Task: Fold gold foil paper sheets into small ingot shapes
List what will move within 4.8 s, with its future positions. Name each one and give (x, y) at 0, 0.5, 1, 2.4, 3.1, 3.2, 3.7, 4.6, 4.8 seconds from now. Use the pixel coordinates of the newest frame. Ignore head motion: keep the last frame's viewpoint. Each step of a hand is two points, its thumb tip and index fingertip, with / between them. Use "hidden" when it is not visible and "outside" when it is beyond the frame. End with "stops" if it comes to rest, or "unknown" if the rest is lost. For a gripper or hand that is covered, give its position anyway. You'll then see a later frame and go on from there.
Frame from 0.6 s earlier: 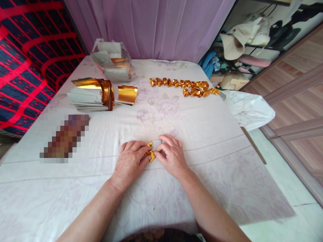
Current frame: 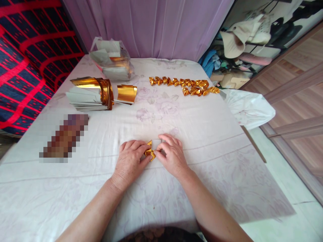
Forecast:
left hand: (150, 155)/(150, 148) (151, 155)/(150, 150) (151, 155)/(154, 152) (151, 158)/(152, 154) (150, 158)/(152, 154) (150, 157)/(152, 154) (148, 158)/(152, 154) (141, 153)/(151, 153) (143, 152)/(151, 152)
right hand: (156, 150)/(157, 152) (156, 150)/(157, 152) (156, 149)/(157, 150) (156, 152)/(157, 148) (157, 152)/(158, 147) (158, 151)/(158, 147) (164, 147)/(157, 140) (165, 150)/(157, 151) (159, 156)/(156, 160)

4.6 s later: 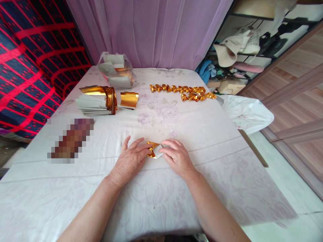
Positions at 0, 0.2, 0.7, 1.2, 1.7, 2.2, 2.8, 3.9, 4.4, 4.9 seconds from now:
left hand: (142, 155)/(151, 154) (144, 154)/(151, 154) (145, 164)/(152, 159) (143, 166)/(151, 160) (144, 166)/(151, 159) (144, 167)/(153, 160) stops
right hand: (165, 152)/(158, 153) (159, 158)/(156, 162) (158, 156)/(154, 157) (158, 153)/(156, 156) (157, 152)/(156, 154) (157, 152)/(156, 154) (157, 152)/(156, 154) (155, 156)/(154, 154) (158, 153)/(156, 154) (160, 153)/(155, 154)

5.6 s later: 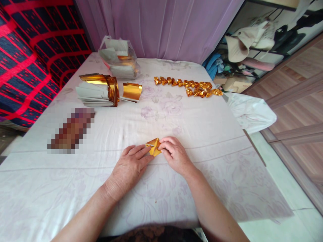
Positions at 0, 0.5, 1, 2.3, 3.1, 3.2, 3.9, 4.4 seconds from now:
left hand: (146, 160)/(154, 157) (147, 160)/(154, 156) (147, 156)/(151, 153) (148, 147)/(151, 146) (150, 145)/(147, 147) (151, 145)/(147, 147) (150, 145)/(147, 146) (149, 145)/(147, 147)
right hand: (164, 148)/(159, 151) (161, 152)/(158, 153) (162, 152)/(158, 152) (161, 151)/(154, 149) (162, 145)/(163, 149) (162, 145)/(163, 149) (162, 146)/(157, 144) (162, 147)/(155, 141)

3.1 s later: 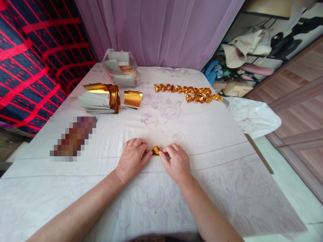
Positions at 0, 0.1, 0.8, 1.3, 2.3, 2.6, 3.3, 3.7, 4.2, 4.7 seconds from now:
left hand: (150, 152)/(147, 154) (151, 151)/(147, 154) (150, 151)/(147, 153) (149, 151)/(147, 153) (147, 151)/(150, 149) (146, 152)/(155, 149) (150, 153)/(154, 149) (152, 153)/(155, 150) (150, 152)/(155, 148) (148, 153)/(148, 152)
right hand: (162, 152)/(163, 156) (162, 151)/(163, 156) (162, 152)/(157, 150) (162, 154)/(155, 147) (163, 151)/(158, 148) (162, 152)/(156, 147) (170, 163)/(160, 157) (165, 150)/(162, 149) (158, 151)/(158, 153) (167, 153)/(161, 153)

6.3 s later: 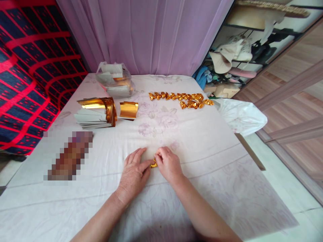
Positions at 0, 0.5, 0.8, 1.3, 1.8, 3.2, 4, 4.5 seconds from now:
gold foil paper piece: (154, 163) (155, 162) (157, 161) (158, 160) (157, 161) (156, 140) stops
left hand: (146, 166)/(153, 162) (146, 166)/(154, 162) (146, 166)/(154, 161) (146, 165)/(154, 161) (150, 167)/(154, 160) (150, 140)/(151, 138) (149, 140)/(150, 140) (149, 140)/(149, 142)
right hand: (158, 154)/(156, 156) (162, 157)/(160, 160) (166, 159)/(165, 163) (168, 161)/(166, 162) (165, 163)/(163, 161) (163, 140)/(159, 141) (164, 141)/(162, 143) (164, 141)/(162, 144)

